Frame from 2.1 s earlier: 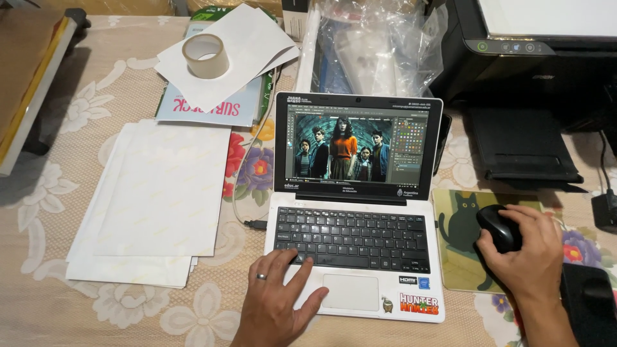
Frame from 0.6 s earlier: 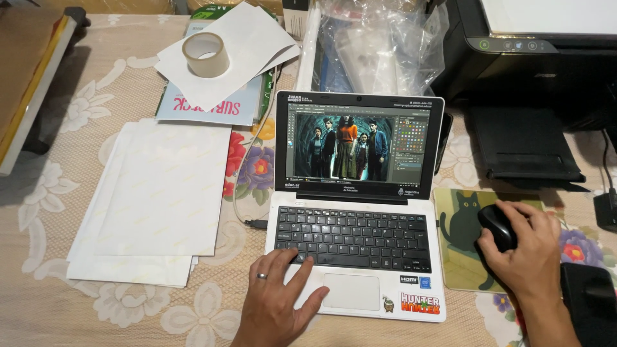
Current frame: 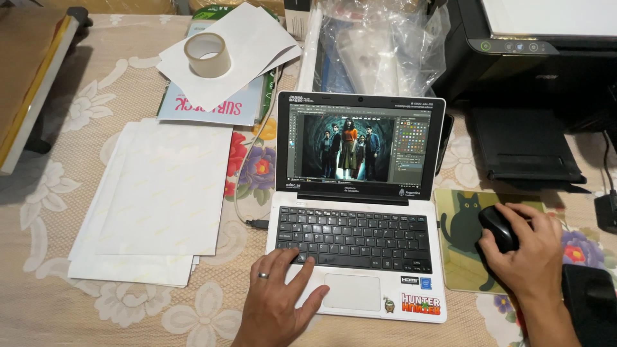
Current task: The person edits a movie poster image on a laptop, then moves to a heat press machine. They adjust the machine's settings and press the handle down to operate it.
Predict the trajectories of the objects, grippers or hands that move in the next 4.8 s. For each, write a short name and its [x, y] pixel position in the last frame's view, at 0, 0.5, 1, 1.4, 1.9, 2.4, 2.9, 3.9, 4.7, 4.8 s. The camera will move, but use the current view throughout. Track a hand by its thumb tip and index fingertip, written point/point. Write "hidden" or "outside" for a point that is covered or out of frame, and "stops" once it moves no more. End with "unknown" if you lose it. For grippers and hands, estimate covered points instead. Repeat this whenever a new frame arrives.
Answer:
right hand: [487, 234]/[498, 208] [487, 233]/[496, 207] [487, 233]/[505, 211] [489, 231]/[503, 211] [489, 233]/[509, 216] [488, 231]/[504, 210] [489, 231]/[508, 206] [489, 231]/[507, 213] [488, 232]/[498, 206] [488, 231]/[500, 206]

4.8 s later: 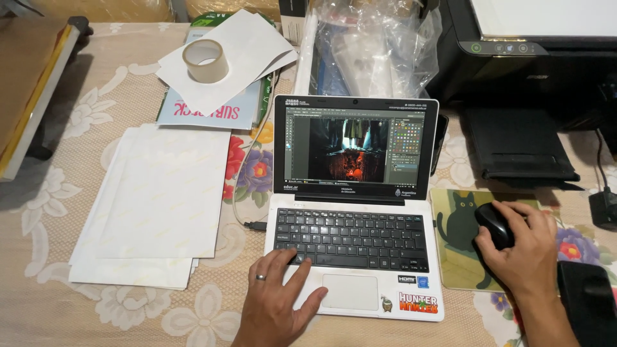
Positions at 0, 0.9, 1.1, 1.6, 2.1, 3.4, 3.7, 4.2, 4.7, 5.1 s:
left hand: [324, 289]/[308, 262] [323, 288]/[306, 263] [323, 287]/[306, 264] [325, 287]/[307, 263] [325, 287]/[308, 263] [325, 284]/[303, 248] stops

